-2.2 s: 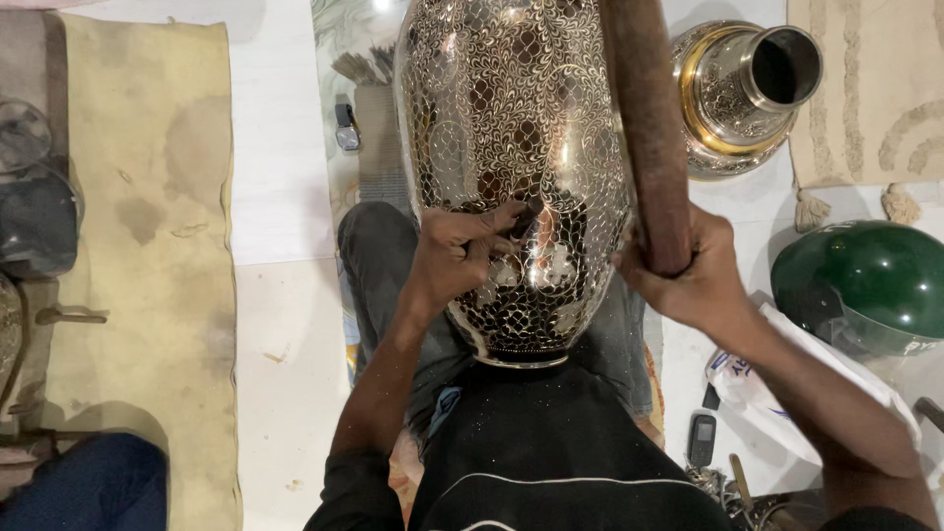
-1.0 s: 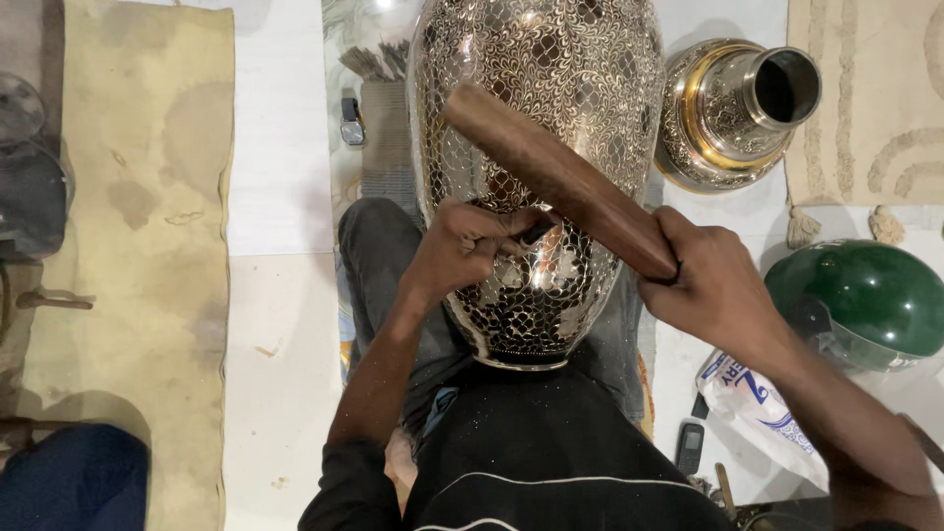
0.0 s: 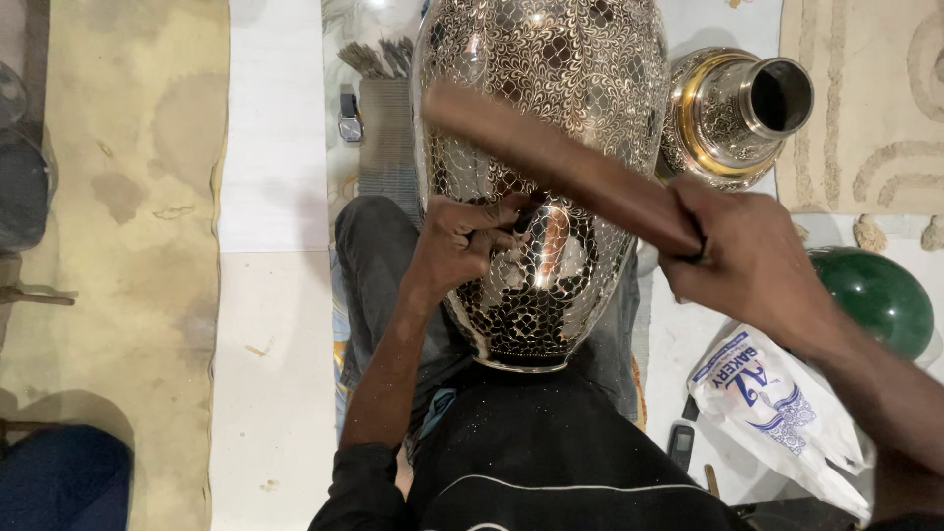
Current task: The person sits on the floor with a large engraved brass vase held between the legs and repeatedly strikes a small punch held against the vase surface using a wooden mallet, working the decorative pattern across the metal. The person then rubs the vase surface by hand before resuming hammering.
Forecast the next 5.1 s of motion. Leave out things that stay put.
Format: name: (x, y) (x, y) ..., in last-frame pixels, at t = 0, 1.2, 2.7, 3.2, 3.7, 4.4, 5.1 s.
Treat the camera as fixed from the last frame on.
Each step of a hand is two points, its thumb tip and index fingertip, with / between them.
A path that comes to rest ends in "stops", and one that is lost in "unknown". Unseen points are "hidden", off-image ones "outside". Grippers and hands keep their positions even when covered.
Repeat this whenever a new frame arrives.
wooden mallet stick: (561, 170) (573, 154) (590, 158) (570, 178) (568, 182) (633, 283) (627, 280)
small metal punch: (527, 215) (541, 209) (545, 216) (539, 222) (534, 220) (315, 254) (331, 255)
left hand: (500, 217)/(526, 207) (493, 231)/(536, 198) (493, 226)/(520, 231) (487, 241)/(521, 232) (493, 217)/(539, 207) (341, 245)/(315, 230) (356, 251)/(338, 236)
right hand: (665, 263)/(662, 223) (631, 268)/(632, 233) (629, 275)/(642, 246) (641, 273)/(642, 246) (649, 275)/(659, 247) (598, 312)/(593, 311) (595, 308)/(594, 307)

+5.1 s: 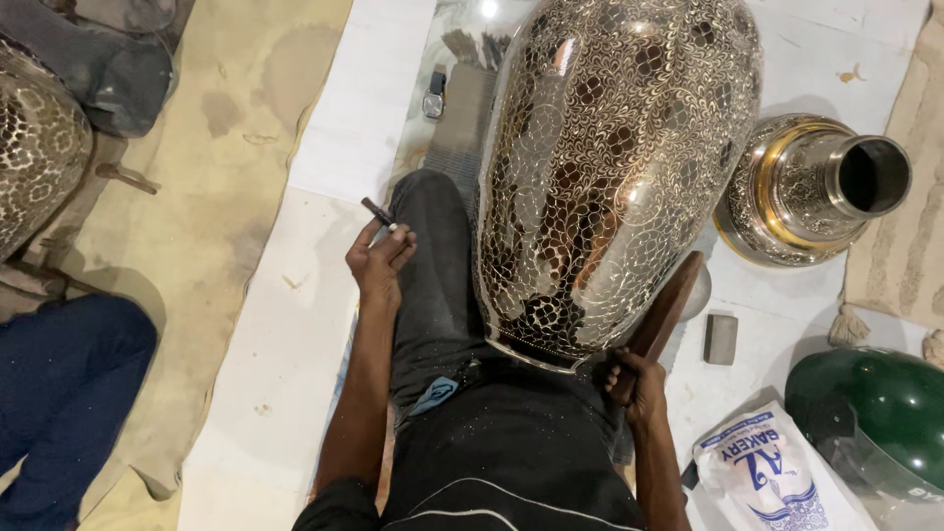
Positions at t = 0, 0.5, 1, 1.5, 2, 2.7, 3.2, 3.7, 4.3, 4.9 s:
large engraved brass vase: (608, 168) (615, 172) (593, 149) stops
wooden mallet stick: (658, 324) (673, 321) (723, 196) (481, 170) (441, 141) (491, 194) (482, 177) (517, 203) (528, 205) (508, 188)
small metal punch: (381, 215) (468, 188) (500, 233) (503, 241) (504, 244) (509, 255) (512, 250) (519, 253) stops
left hand: (404, 217)/(392, 201) (490, 216)/(482, 184) (514, 250)/(507, 222) (515, 257)/(513, 239) (514, 261)/(512, 234) (514, 264)/(515, 236) (522, 265)/(518, 233) (521, 263)/(512, 225) (527, 262)/(529, 240) (528, 262)/(528, 231)
right hand: (617, 343)/(617, 342) (622, 347)/(623, 347) (710, 312)/(739, 291) (633, 237)/(626, 201) (579, 210)/(583, 166) (600, 223)/(599, 185) (647, 225)/(633, 196) (660, 230)/(651, 207) (676, 238)/(663, 207) (657, 239)/(654, 203)

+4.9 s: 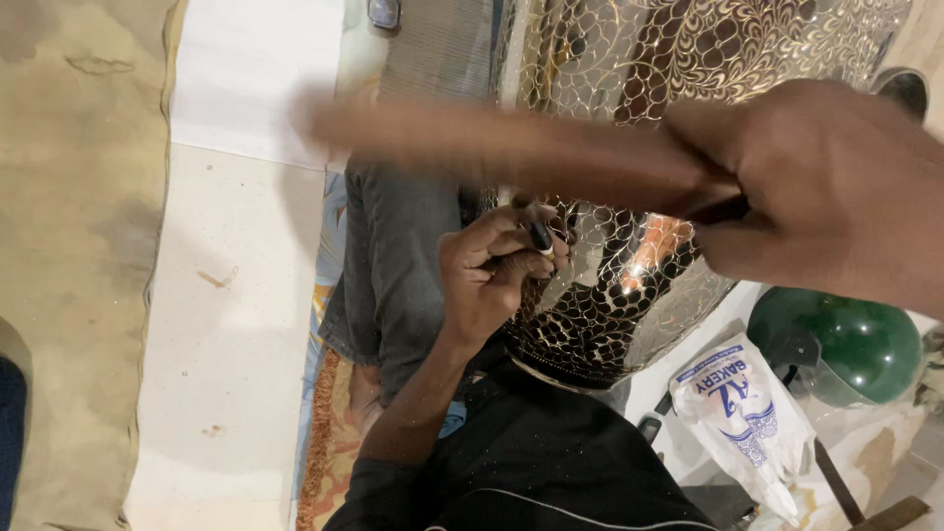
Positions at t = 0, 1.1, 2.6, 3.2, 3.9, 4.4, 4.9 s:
wooden mallet stick: (519, 155) (512, 97) (539, 168) (615, 95) (784, 112) (574, 134) (568, 174)
small metal punch: (538, 232) (543, 229) (551, 241) (552, 230) (557, 228) (564, 229) (567, 236)
left hand: (538, 242)/(543, 209) (545, 252)/(544, 204) (551, 255)/(555, 216) (546, 246)/(557, 209) (554, 241)/(559, 211) (555, 240)/(566, 211) (544, 239)/(568, 217)
right hand: (725, 233)/(718, 184) (687, 223)/(690, 176) (755, 239)/(737, 200) (733, 229)/(726, 194) (741, 252)/(729, 201) (772, 270)/(763, 220) (739, 287)/(745, 237)

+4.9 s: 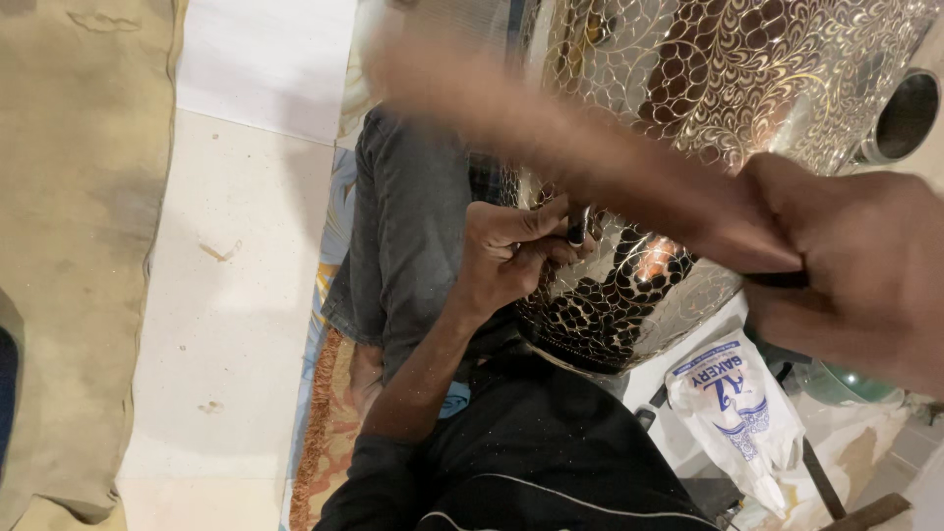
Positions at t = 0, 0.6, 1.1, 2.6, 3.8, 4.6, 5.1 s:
wooden mallet stick: (583, 159) (588, 189) (614, 160) (668, 111) (627, 177) (640, 183) (658, 174)
small metal punch: (578, 223) (578, 233) (583, 230) (586, 229) (596, 230) (604, 231) (622, 228)
left hand: (553, 225)/(581, 203) (561, 222)/(588, 211) (561, 228)/(585, 219) (562, 226)/(585, 219) (557, 233)/(589, 215) (560, 222)/(598, 216) (571, 223)/(616, 212)
right hand: (749, 278)/(759, 229) (758, 281)/(762, 228) (780, 271)/(779, 234) (768, 283)/(767, 225) (802, 298)/(791, 244) (798, 305)/(802, 253) (807, 294)/(813, 250)

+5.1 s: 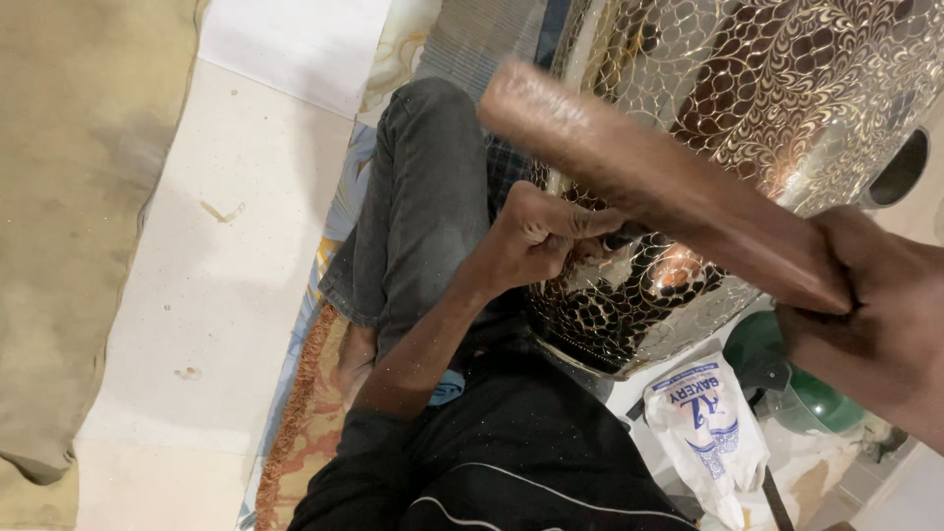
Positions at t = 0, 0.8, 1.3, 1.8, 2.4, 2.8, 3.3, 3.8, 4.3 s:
wooden mallet stick: (664, 187) (652, 203) (731, 129) (671, 160) (650, 182) (634, 206) (605, 205) (621, 179) (633, 129)
small metal punch: (625, 235) (614, 241) (625, 232) (572, 179) (606, 229) (589, 240) (582, 242) (590, 226) (593, 228)
left hand: (574, 226)/(622, 217) (585, 226)/(615, 224) (565, 240)/(606, 229) (576, 210)/(582, 179) (574, 216)/(612, 209) (569, 225)/(594, 227) (554, 230)/(592, 219) (559, 225)/(596, 220) (559, 228)/(593, 212)
right hand: (793, 315)/(802, 274) (767, 304)/(782, 275) (756, 309)/(766, 269) (753, 303)/(774, 267) (745, 310)/(750, 253) (772, 310)/(772, 277) (762, 313)/(758, 281) (766, 285)/(770, 266) (762, 315)/(769, 270)

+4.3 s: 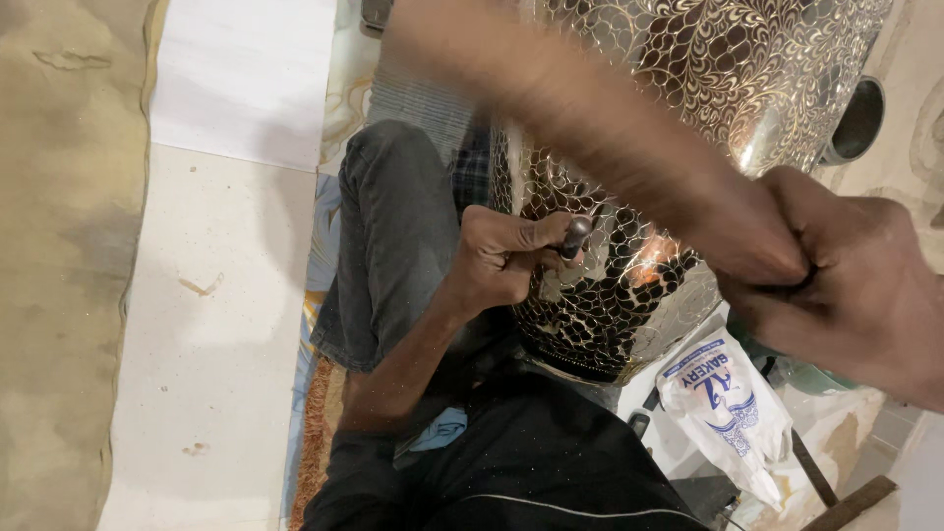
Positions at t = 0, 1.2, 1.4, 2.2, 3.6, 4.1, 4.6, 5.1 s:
wooden mallet stick: (597, 133) (695, 110) (616, 162) (632, 149) (614, 211) (782, 123) (725, 204) (637, 168)
small metal punch: (575, 236) (576, 236) (579, 237) (585, 238) (579, 248) (527, 196) (531, 197) (556, 217)
left hand: (542, 240)/(572, 222) (554, 233)/(580, 225) (554, 238)/(578, 225) (553, 241)/(577, 227) (550, 234)/(580, 231) (536, 231)/(531, 180) (536, 219)/(545, 173) (539, 215)/(563, 194)
right hand: (756, 298)/(755, 251) (763, 298)/(772, 242) (761, 294)/(763, 236) (746, 292)/(765, 244) (763, 304)/(755, 252) (702, 296)/(714, 280) (647, 339)/(662, 311) (684, 320)/(690, 278)

